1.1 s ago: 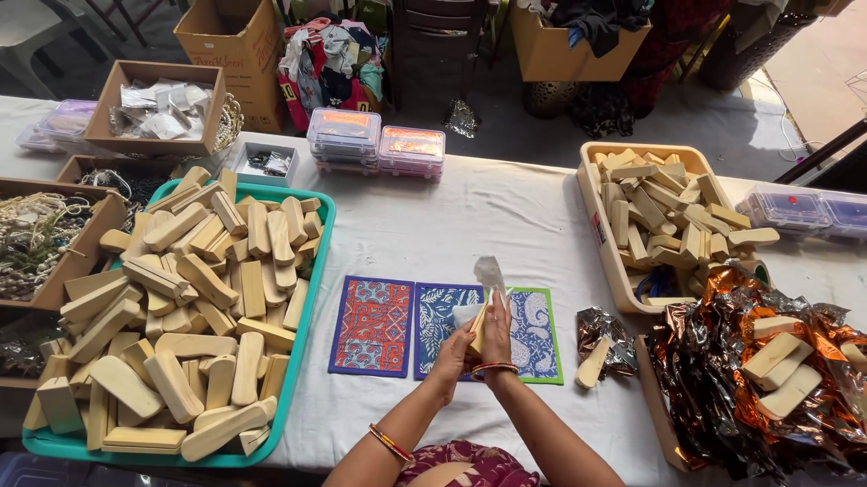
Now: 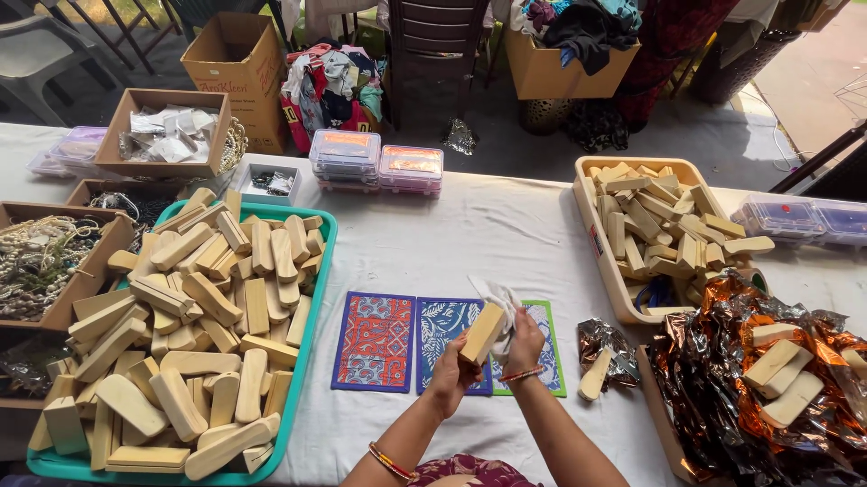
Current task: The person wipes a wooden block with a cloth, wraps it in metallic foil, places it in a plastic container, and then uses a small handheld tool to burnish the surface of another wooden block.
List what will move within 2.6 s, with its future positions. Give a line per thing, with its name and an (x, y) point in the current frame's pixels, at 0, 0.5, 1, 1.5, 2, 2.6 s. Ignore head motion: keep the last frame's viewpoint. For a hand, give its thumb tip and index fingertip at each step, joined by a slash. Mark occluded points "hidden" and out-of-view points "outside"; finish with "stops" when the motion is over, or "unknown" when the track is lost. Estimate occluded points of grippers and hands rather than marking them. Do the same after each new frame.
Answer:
wooden block: (482, 333) (478, 336) (465, 321) hidden hidden (463, 362)
white cloth: (504, 311) (494, 331) (476, 323) (463, 315) (461, 315) (465, 331)
left hand: (461, 337)/(478, 328) (457, 339)/(469, 330) (456, 328)/(467, 320) (437, 322)/(458, 313) (434, 323)/(450, 310) (459, 330)/(475, 327)
right hand: (523, 309)/(506, 303) (511, 304)/(481, 304) (469, 338)/(486, 310) (444, 368)/(446, 331) (449, 366)/(456, 330) (456, 339)/(461, 328)

